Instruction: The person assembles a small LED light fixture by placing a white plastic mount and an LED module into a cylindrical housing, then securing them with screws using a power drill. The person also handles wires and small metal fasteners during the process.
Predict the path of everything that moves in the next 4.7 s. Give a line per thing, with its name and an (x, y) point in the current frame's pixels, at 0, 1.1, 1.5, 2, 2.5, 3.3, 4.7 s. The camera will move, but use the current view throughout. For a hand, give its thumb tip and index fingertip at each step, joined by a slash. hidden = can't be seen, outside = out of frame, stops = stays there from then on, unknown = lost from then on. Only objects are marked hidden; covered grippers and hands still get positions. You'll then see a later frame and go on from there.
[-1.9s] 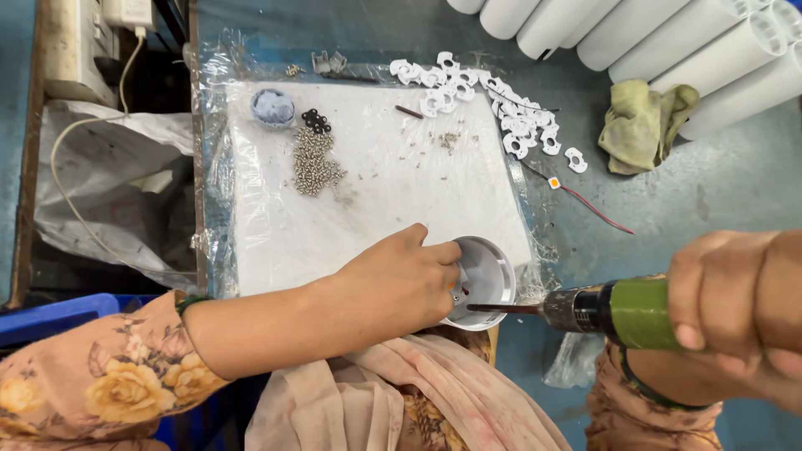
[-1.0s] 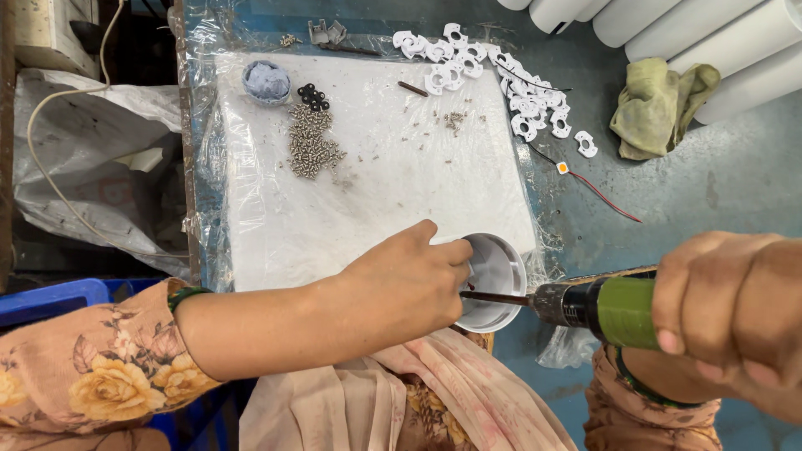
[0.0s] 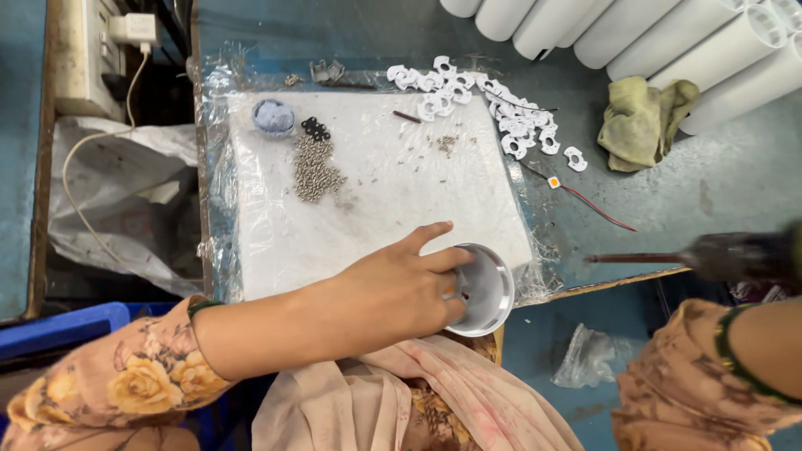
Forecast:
green electric screwdriver: (764, 257) (656, 286) (625, 300) (597, 311) (558, 338) (546, 363) (495, 399)
white cylindrical housing with LED: (474, 289) (404, 316) (404, 316) (404, 316) (378, 354) (363, 390) (332, 367)
left hand: (423, 316)/(441, 308) (452, 170)/(453, 166) (436, 158)/(437, 154) (412, 216)/(420, 209) (362, 360)/(359, 360) (339, 439)/(320, 407) (292, 410)/(298, 390)
right hand: outside/(761, 289) (689, 331)/(598, 275) (653, 345)/(569, 286) (624, 358)/(547, 300) (586, 391)/(513, 327) (573, 414)/(505, 350) outside/(506, 400)

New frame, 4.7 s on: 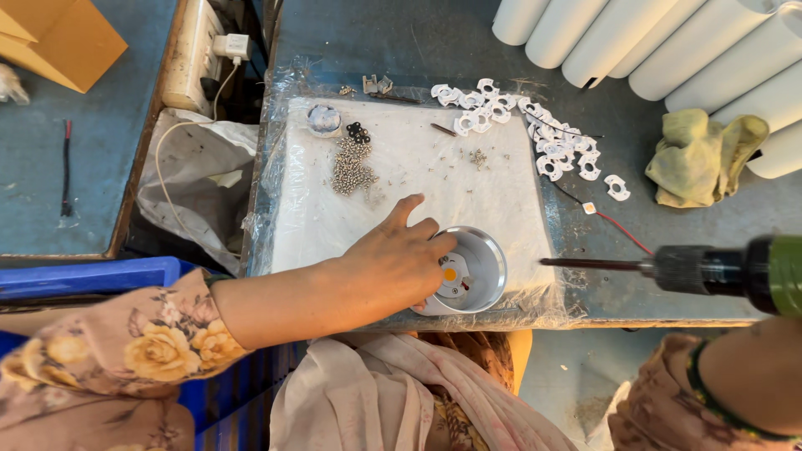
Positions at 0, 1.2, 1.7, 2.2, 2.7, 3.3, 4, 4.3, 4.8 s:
green electric screwdriver: (758, 273) (706, 210) (723, 163) (723, 171) outside (604, 81) outside stops
white cylindrical housing with LED: (461, 271) (481, 275) (479, 276) (469, 268) (460, 296) (436, 295) outside outside outside
left hand: (413, 303)/(422, 282) (418, 289)/(427, 279) (404, 278)/(413, 275) (401, 269)/(406, 267) (402, 299)/(415, 290) (436, 349)/(418, 263) outside outside (292, 85)/(293, 96)
right hand: outside/(784, 273) outside/(723, 136) outside/(641, 78) outside/(609, 114) outside (537, 95)/(556, 66) (457, 263)/(474, 251) (410, 209)/(423, 199) (372, 203)/(378, 199)

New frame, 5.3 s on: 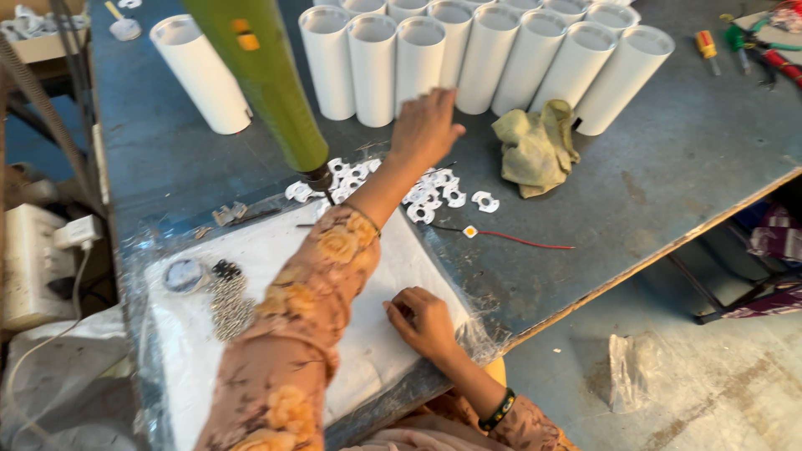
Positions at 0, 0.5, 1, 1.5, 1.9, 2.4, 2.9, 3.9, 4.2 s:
empty white cylindrical housing: (420, 65) (431, 69) (374, 252) (347, 344) (349, 351) (354, 348) (355, 342) (382, 313) (377, 306)
white paper scrap: hidden hidden hidden hidden hidden hidden hidden (14, 394) (34, 423)
left hand: (478, 123)/(468, 66) (457, 44)/(469, 38) (359, 329)/(371, 329) (302, 408)/(308, 387) (304, 406)/(304, 387) (305, 401)/(304, 392) (309, 394)/(307, 385) (25, 359)/(15, 356) (31, 394)/(30, 392)
right hand: (379, 298)/(388, 302) (379, 293)/(391, 297) (376, 336)/(443, 273) (317, 415)/(335, 332) (315, 414)/(328, 336) (316, 405)/(318, 343) (318, 405)/(333, 324) (310, 390)/(323, 338) (287, 386)/(307, 331)

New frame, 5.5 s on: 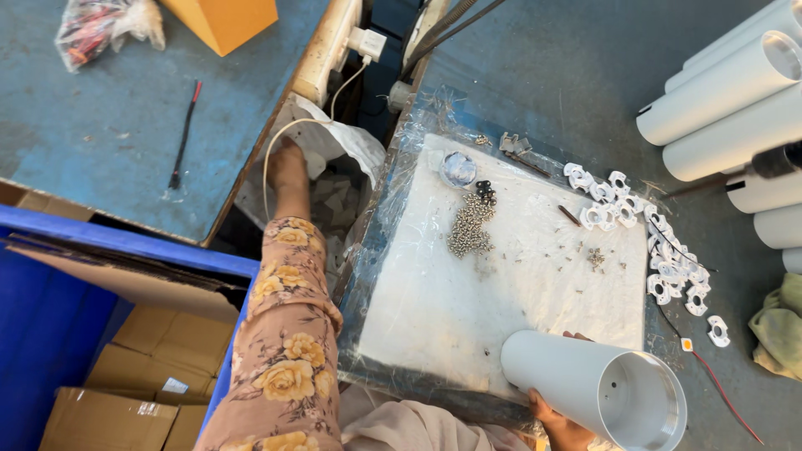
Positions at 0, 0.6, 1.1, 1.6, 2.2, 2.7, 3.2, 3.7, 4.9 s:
empty white cylindrical housing: (595, 388) (571, 403) (533, 382) (545, 346) (537, 361) (520, 346) (537, 348) stops
LED module with red and black wires: (687, 345) (687, 345) (687, 345) (687, 345) (687, 345) (687, 345) (626, 339) (726, 408) (432, 346)
white paper scrap: (313, 159) hidden hidden (268, 182) stops
left hand: (294, 128)/(285, 119) (356, 188)/(331, 186) (369, 266)/(358, 248) (415, 343)/(416, 312) (513, 429)/(538, 319) (525, 421)/(525, 325) (455, 347)/(456, 324) (454, 340)/(448, 335) (433, 434)/(430, 427)
right hand: (537, 359)/(600, 337) (497, 392)/(536, 365) (486, 413)/(519, 372) (499, 385)/(537, 337) (528, 417)/(572, 388) (676, 418)/(698, 410) (697, 396)/(698, 399) outside (457, 428)/(457, 418)

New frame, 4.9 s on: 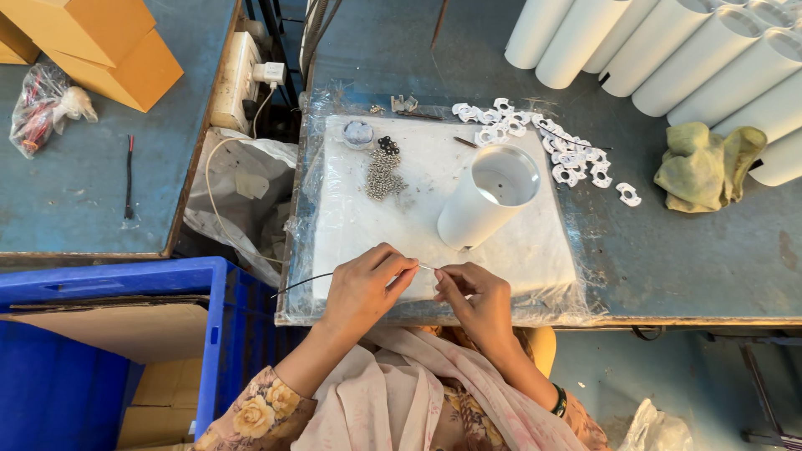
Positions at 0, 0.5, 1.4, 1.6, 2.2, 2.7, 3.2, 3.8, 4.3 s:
LED module with red and black wires: (424, 266) (323, 191) (327, 167) (327, 168) (325, 172) stops
left hand: (412, 271)/(409, 267) (321, 183)/(321, 175) (326, 161)/(321, 157) (326, 162)/(322, 158) (321, 169)/(317, 165) stops
right hand: (440, 276)/(441, 273) (360, 176)/(361, 166) (345, 109)/(343, 101) (345, 112)/(343, 102) (334, 116)/(332, 105) (339, 111)/(338, 107) (345, 105)/(345, 100) stops

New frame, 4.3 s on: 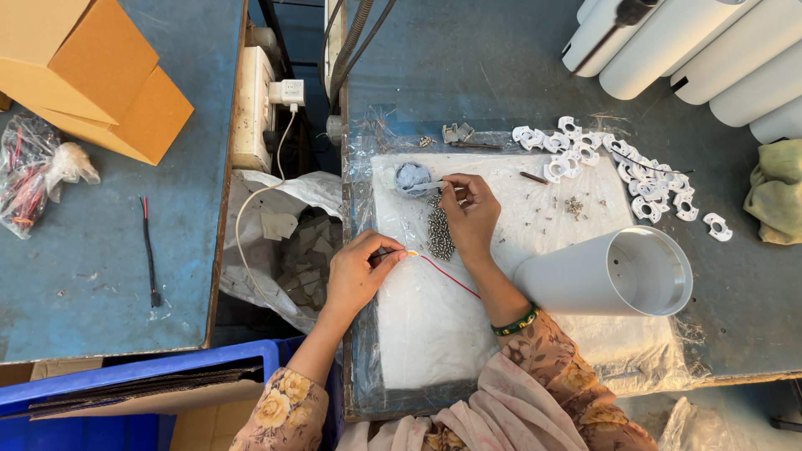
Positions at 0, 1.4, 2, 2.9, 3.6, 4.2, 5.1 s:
LED module with red and black wires: (411, 253) (410, 256) (408, 258) (408, 259) (406, 261) (424, 296) (584, 421)
small paste spatula: (427, 185) (424, 191) (424, 191) (427, 194) (433, 195) (448, 248) (585, 415)
left hand: (408, 251)/(402, 244) (407, 253)/(400, 247) (405, 256)/(398, 250) (407, 254)/(399, 248) (406, 256)/(399, 250) (420, 293)/(411, 286) (565, 419)/(566, 424)
right hand: (440, 173)/(440, 165) (435, 171)/(434, 161) (435, 170)/(436, 164) (439, 170)/(437, 162) (439, 167)/(439, 159) (468, 252)/(469, 244) (614, 425)/(621, 426)

